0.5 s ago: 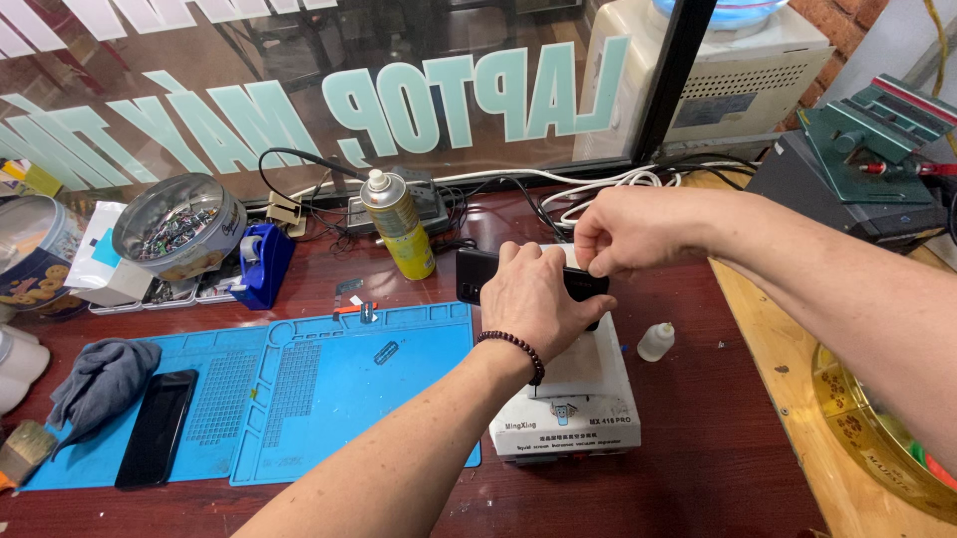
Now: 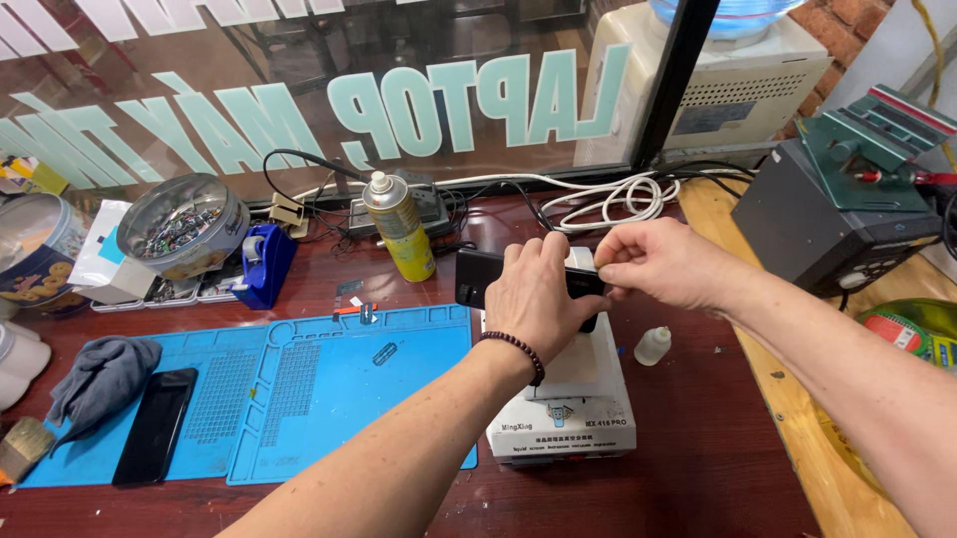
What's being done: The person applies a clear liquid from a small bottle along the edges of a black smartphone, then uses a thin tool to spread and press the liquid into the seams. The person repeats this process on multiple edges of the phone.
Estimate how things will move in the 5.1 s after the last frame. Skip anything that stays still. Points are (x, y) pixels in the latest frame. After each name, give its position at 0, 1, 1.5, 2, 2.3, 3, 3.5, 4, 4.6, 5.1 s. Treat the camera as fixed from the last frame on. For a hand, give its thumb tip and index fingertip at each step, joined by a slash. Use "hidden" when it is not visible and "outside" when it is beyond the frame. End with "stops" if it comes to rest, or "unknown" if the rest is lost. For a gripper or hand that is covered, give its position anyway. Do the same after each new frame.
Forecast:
black smartphone: (528, 285) (526, 287) (526, 287) (529, 290) (531, 290) (528, 291) (529, 291) (528, 292) (549, 310) (554, 302)
thin pry tool: (595, 272) (602, 279) (605, 282) (605, 285) (607, 291) (597, 308) (593, 323) (587, 338) (595, 261) (602, 271)
left hand: (604, 310)/(564, 268) (612, 307)/(572, 266) (612, 312)/(569, 271) (591, 337)/(567, 269) (581, 346)/(567, 273) (565, 352)/(568, 280) (564, 350)/(567, 287) (564, 350)/(562, 294) (596, 300)/(551, 271) (596, 316)/(546, 261)
right hand: (604, 273)/(601, 274) (600, 275)/(592, 269) (619, 283)/(613, 279) (612, 282)/(609, 283) (615, 287)/(616, 282) (597, 310)/(597, 309) (592, 323)/(592, 323) (587, 340)/(588, 340) (603, 266)/(599, 266) (607, 275)/(604, 274)

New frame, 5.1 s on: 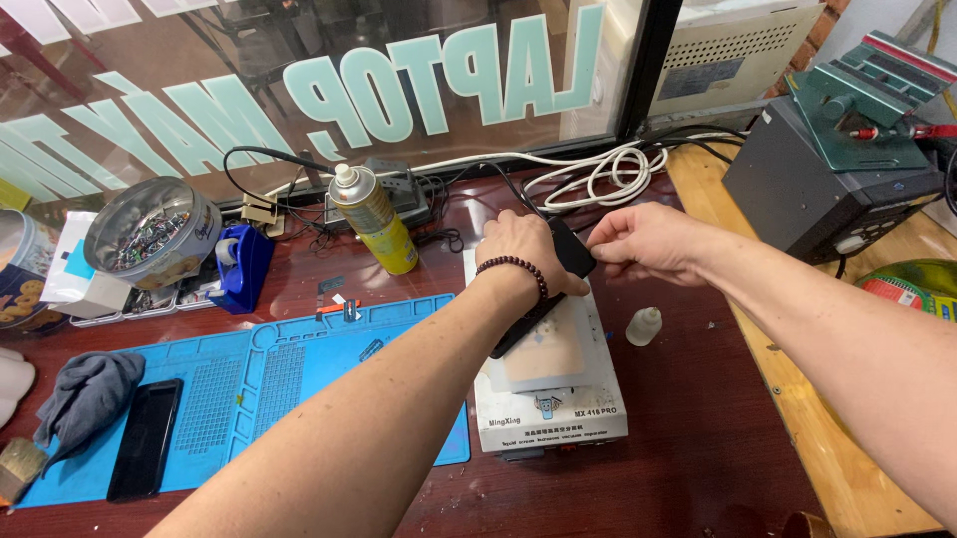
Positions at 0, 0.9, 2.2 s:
black smartphone: (540, 287) (526, 295) (466, 283)
left hand: (583, 299)/(530, 244) (566, 285)/(528, 242) (424, 246)/(442, 246)
right hand: (594, 253)/(592, 252) (596, 261)/(599, 258) (449, 325)/(457, 230)

